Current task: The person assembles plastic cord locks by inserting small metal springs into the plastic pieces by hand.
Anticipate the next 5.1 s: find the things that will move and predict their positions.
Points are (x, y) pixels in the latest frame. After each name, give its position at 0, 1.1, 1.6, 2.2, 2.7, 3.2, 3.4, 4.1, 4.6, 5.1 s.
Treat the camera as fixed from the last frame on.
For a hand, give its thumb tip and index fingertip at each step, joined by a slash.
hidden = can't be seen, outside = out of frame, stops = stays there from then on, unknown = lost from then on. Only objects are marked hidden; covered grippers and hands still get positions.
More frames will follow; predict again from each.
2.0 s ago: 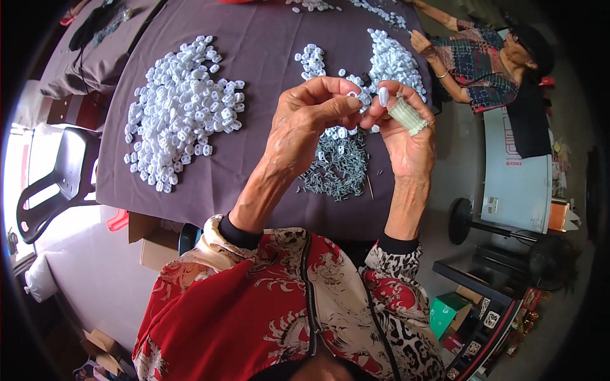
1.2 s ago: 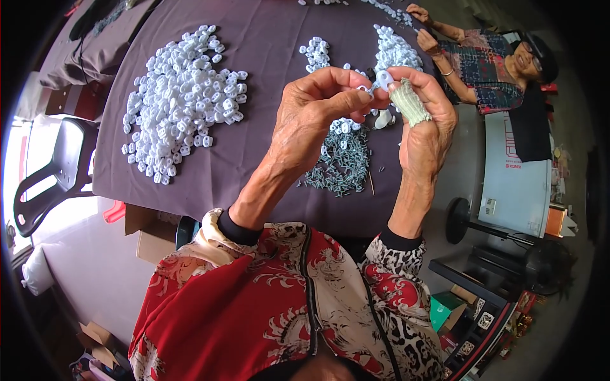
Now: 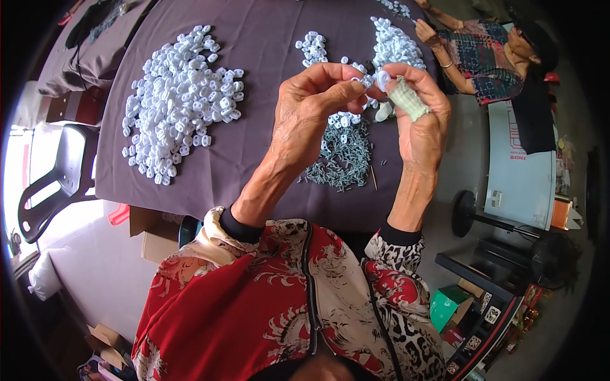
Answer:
white plastic cord lock housing: (382, 80) (378, 74) (380, 77) (378, 78) (374, 78) (369, 81) (370, 81) (368, 86) stops
left hand: (358, 84)/(359, 80) (366, 89)/(368, 83) (362, 89)/(366, 85) (362, 89)/(366, 85) (360, 84)/(362, 80) (363, 88)/(365, 88) (365, 87)/(365, 86) (352, 71)/(359, 82) (354, 76)/(360, 85) (359, 81)/(364, 87)
right hand: (390, 82)/(388, 68) (393, 87)/(384, 62) (397, 87)/(388, 64) (393, 87)/(383, 66) (384, 86)/(379, 64) (381, 87)/(375, 70) (384, 93)/(374, 73) (372, 99)/(373, 72) stops

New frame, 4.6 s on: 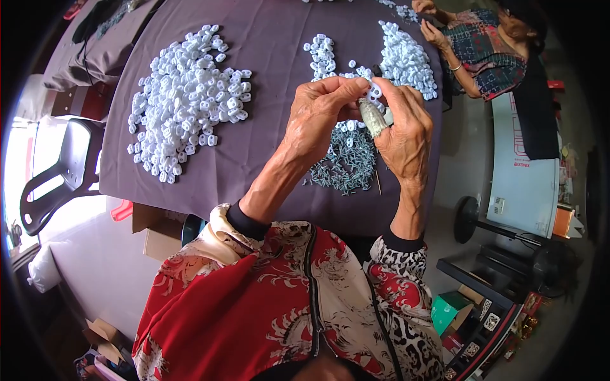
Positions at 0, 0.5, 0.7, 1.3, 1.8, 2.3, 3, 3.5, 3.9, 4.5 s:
white plastic cord lock housing: (375, 91) (375, 95) (376, 98) (376, 99) (376, 105) hidden hidden (231, 60) stops
white plastic cord lock plunger: hidden hidden hidden hidden hidden hidden hidden hidden (335, 114) (339, 101)
left hand: (362, 81)/(367, 90) (367, 86)/(372, 92) (366, 87)/(370, 93) (368, 90)/(372, 96) (367, 94)/(371, 101) (309, 76)/(313, 79) (226, 70)/(224, 61) (306, 125)/(308, 115) (335, 119)/(335, 120) (336, 101)/(339, 103)
right hand: (380, 109)/(378, 81) (378, 108)/(381, 83) (375, 108)/(380, 83) (376, 109)/(379, 87) (375, 111)/(377, 92) (359, 121)/(359, 112) (346, 124)/(338, 116) (335, 126)/(334, 123) (345, 119)/(341, 118) (331, 161)/(328, 158)

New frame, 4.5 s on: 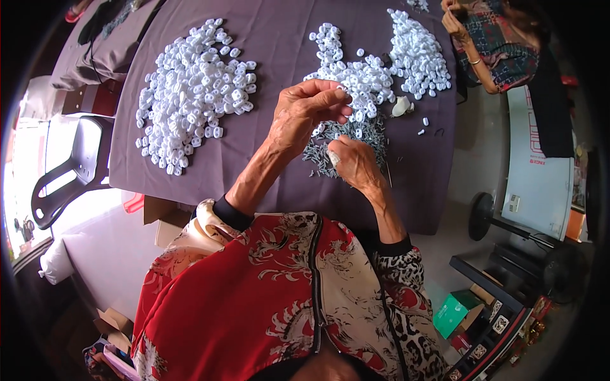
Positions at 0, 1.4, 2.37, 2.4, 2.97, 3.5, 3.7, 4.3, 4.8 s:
white plastic cord lock plunger: (341, 90) (373, 66) (372, 69) (371, 69) (367, 67) (347, 49) (343, 48) (358, 58) (358, 61)
small metal spring: hidden (387, 69) (381, 71) (380, 70) (376, 71) (355, 52) (351, 50) (366, 63) (367, 67)
left hand: (337, 89)/(341, 91) (378, 73)/(380, 72) (375, 74)/(378, 76) (374, 74)/(378, 76) (367, 70)/(371, 69) (345, 54)/(351, 52) (341, 52)/(347, 50) (353, 62)/(360, 56) (352, 62)/(362, 61)
right hand: (338, 152)/(336, 148) (401, 68)/(393, 57) (388, 69)/(385, 62) (387, 70)/(384, 62) (388, 71)/(384, 58) (365, 103)/(361, 95) (338, 151)/(335, 146) (339, 147)/(338, 151) (339, 149)/(341, 151)

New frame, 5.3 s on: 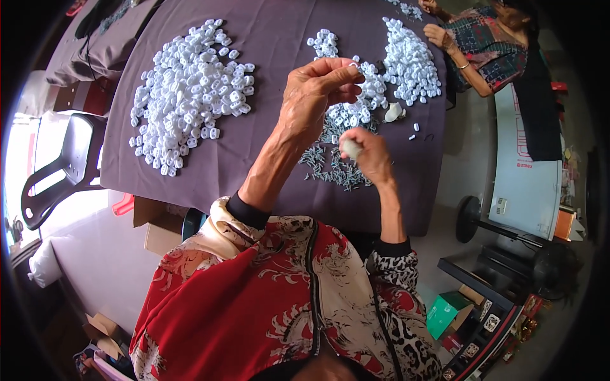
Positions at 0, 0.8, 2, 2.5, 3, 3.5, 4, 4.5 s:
white plastic cord lock plunger: (354, 66) (381, 81) (380, 82) (379, 84) (378, 86) (375, 82) (378, 84) (373, 78)
small metal spring: (378, 79) (389, 87) hidden hidden hidden hidden hidden hidden
small metal spring: hidden (399, 85) (390, 83) (388, 84) (387, 86) (385, 82) (386, 86) (381, 80)
left hand: (353, 65)/(356, 68) (381, 85)/(384, 84) (382, 88)/(382, 85) (383, 90)/(383, 87) (381, 90)/(380, 89) (378, 87)/(378, 85) (382, 90)/(381, 89) (375, 82)/(376, 84)
right hand: (344, 144)/(341, 142) (412, 92)/(404, 81) (401, 85)/(399, 77) (399, 88)/(397, 79) (394, 89)/(390, 81) (394, 86)/(389, 76) (397, 94)/(390, 78) (393, 89)/(385, 75)

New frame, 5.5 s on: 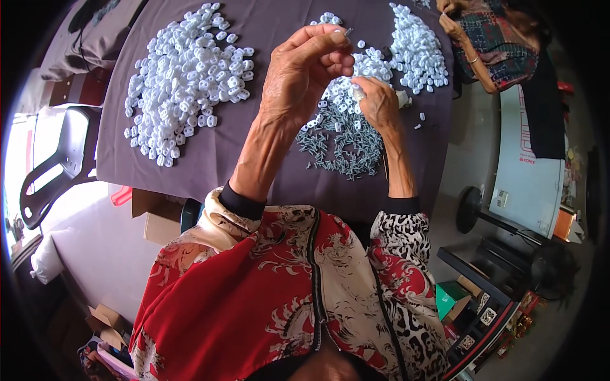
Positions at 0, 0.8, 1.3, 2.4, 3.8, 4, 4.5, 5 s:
white plastic cord lock plunger: (339, 32) (343, 41) (376, 58) (375, 54) (372, 56) (372, 56) (379, 58) (380, 60)
white plastic cord lock housing: hidden (377, 58) (405, 60) (397, 48) (393, 50) (393, 50) (394, 54) (391, 58)
small metal spring: (348, 31) (351, 41) (388, 58) hidden hidden hidden hidden hidden
left hand: (332, 35)/(340, 34) (336, 41)/(343, 43) (373, 60)/(377, 63) (376, 53)/(379, 56) (381, 62)/(382, 59) (382, 63)/(381, 58) (385, 66)/(387, 59) (386, 68)/(386, 59)
right hand: (365, 91)/(355, 80) (385, 60)/(376, 47) (416, 66)/(410, 43) (411, 61)/(404, 28) (408, 62)/(401, 35) (405, 62)/(402, 37) (418, 80)/(401, 42) (406, 72)/(398, 44)

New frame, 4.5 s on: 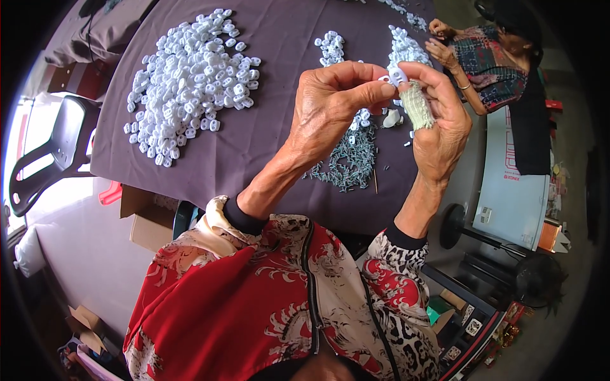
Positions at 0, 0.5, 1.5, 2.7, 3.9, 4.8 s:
white plastic cord lock housing: (397, 76) (395, 80) (388, 78) (388, 94) stops
left hand: (391, 87)/(391, 81) (391, 88)/(389, 80) (376, 76)/(381, 80) (378, 78)/(381, 88) (382, 87)/(384, 94) (379, 87)/(381, 97)
right hand: (417, 100)/(405, 66) (407, 93)/(402, 68) (385, 97)/(393, 68) (385, 104)/(391, 77) (396, 108)/(396, 84) (392, 108)/(395, 92)

